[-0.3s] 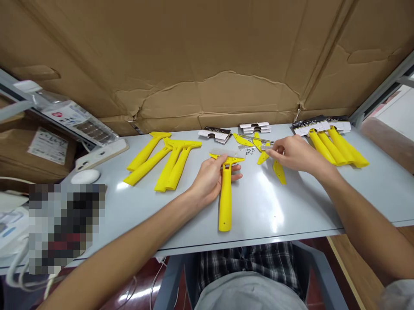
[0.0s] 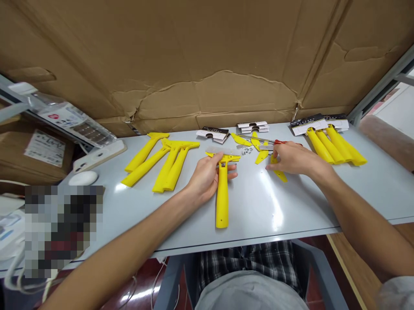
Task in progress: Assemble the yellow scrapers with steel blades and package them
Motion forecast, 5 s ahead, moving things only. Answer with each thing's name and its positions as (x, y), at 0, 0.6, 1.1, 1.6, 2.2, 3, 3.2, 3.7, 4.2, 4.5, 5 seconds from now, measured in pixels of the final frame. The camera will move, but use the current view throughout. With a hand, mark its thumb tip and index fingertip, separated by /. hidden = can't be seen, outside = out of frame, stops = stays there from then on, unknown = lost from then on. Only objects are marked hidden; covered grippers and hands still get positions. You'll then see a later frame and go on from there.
yellow scraper handle: (223, 191) (221, 203) (222, 203) (224, 202) (225, 203) (225, 202) (226, 202) (225, 203) stops
steel scraper blade: (223, 152) (233, 160) (231, 158) (226, 156) hidden hidden hidden hidden hidden hidden hidden
yellow clamp plate: (279, 171) (257, 153) (243, 142) (233, 150) (226, 156) (226, 158) (226, 158) (227, 159) (228, 160) stops
left hand: (224, 154)/(225, 156) (236, 160)/(234, 165) (233, 157)/(233, 162) (232, 155)/(230, 159) (231, 162)/(231, 161) (231, 162)/(230, 161) (226, 159)/(230, 160) (236, 153)/(235, 161) (236, 158)/(236, 163) (224, 153)/(234, 160) (237, 158)/(234, 165)
right hand: (270, 168)/(277, 161) (262, 157)/(257, 136) (253, 147)/(266, 149) (244, 153)/(251, 154) (240, 157)/(242, 159) (239, 160)/(241, 162) (238, 160)/(242, 163) (238, 160)/(242, 164) (238, 160)/(243, 165) (238, 163)/(243, 166) (240, 160)/(243, 160)

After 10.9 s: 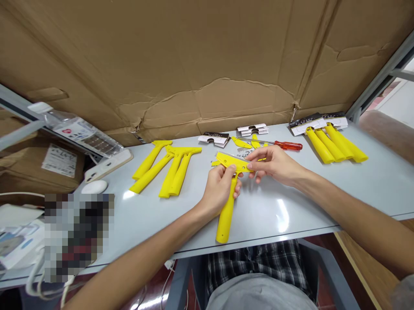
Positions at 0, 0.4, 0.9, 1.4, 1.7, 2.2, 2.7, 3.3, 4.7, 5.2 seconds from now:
yellow scraper handle: (227, 206) (223, 197) (212, 183) (213, 185) (213, 187) (210, 183) (215, 194) (215, 199) (215, 194) (215, 191)
yellow clamp plate: (233, 162) (229, 158) (216, 149) (220, 149) (223, 151) (218, 147) (228, 155) (230, 157) (232, 156) (234, 156)
left hand: (237, 164)/(239, 174) (230, 160)/(231, 165) (219, 152)/(219, 156) (222, 152)/(222, 159) (225, 153)/(224, 161) (220, 150)/(221, 159) (232, 158)/(231, 164) (235, 161)/(234, 167) (233, 157)/(233, 160) (234, 160)/(222, 143)
right hand: (245, 167)/(245, 162) (268, 139)/(266, 140) (260, 154)/(255, 153) (244, 168)/(240, 169) (242, 171)/(238, 172) (248, 165)/(247, 167) (242, 158)/(244, 160) (239, 165)/(243, 159) (241, 165)/(242, 168) (240, 164)/(244, 169)

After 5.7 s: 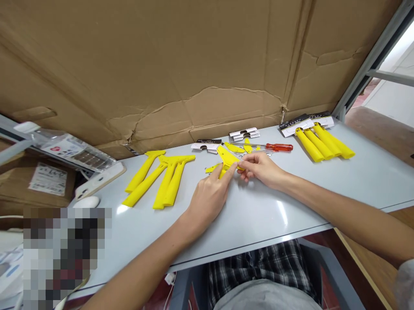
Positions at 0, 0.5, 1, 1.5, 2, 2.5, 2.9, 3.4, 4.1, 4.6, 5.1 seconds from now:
yellow scraper handle: (223, 172) (223, 172) (208, 186) (208, 183) (211, 190) (217, 188) stops
yellow clamp plate: (230, 158) (230, 157) (221, 149) (219, 148) (229, 155) (232, 157) (231, 158) (231, 158) (233, 159) stops
left hand: (225, 181)/(236, 167) (224, 180)/(236, 168) (223, 164)/(218, 152) (220, 160)/(213, 153) (225, 167)/(222, 158) (229, 171)/(228, 161) (227, 172)/(228, 163) (228, 173)/(226, 164) (230, 174)/(227, 167) (231, 174)/(229, 166) (231, 175)/(230, 166)
right hand: (234, 165)/(238, 170) (234, 166)/(239, 171) (249, 140)/(248, 149) (259, 145)/(258, 149) (243, 155)/(237, 151) (243, 159)/(239, 154) (243, 160)/(238, 154) (244, 160)/(239, 154) (244, 156)/(240, 155) stops

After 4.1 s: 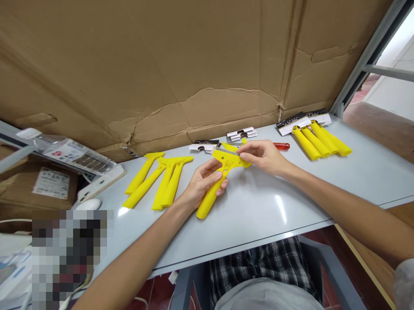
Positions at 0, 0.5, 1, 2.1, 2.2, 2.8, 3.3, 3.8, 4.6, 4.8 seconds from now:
yellow scraper handle: (212, 189) (212, 190) (213, 190) (211, 187) (211, 188) (223, 200) (223, 200) (223, 200) (211, 187) (212, 187)
yellow clamp plate: (228, 159) (230, 160) (230, 160) (226, 155) (227, 154) (236, 163) (236, 163) (235, 163) (221, 154) (223, 154)
red-handled screwdriver: (274, 146) (274, 146) (274, 146) (274, 146) (274, 146) (274, 146) (274, 146) (274, 146) (265, 145) (266, 145)
left hand: (225, 174)/(222, 167) (226, 174)/(225, 166) (227, 175)/(226, 166) (223, 168)/(219, 158) (224, 169)/(220, 160) (237, 178)/(237, 168) (237, 178)/(236, 167) (238, 178)/(237, 168) (223, 165)/(216, 156) (223, 165)/(217, 157)
right hand: (239, 156)/(236, 154) (240, 155)/(238, 156) (240, 156)/(238, 156) (260, 153)/(261, 155) (258, 148)/(258, 151) (236, 163)/(235, 164) (236, 163)/(235, 164) (235, 164)/(236, 165) (268, 151)/(266, 142) (269, 148)/(268, 143)

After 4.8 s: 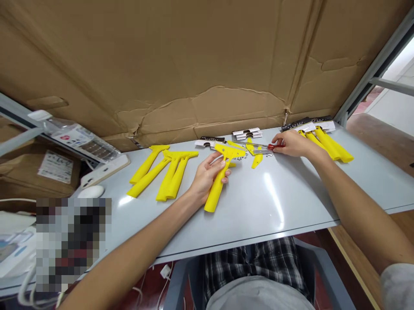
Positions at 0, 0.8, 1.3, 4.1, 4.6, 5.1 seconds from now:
red-handled screwdriver: (270, 146) (278, 133) (275, 135) (271, 141) stops
right hand: (273, 150)/(272, 144) (281, 133)/(286, 131) (279, 134)/(284, 134) (279, 137)/(295, 105) (279, 140)/(299, 109) (283, 133)/(294, 111)

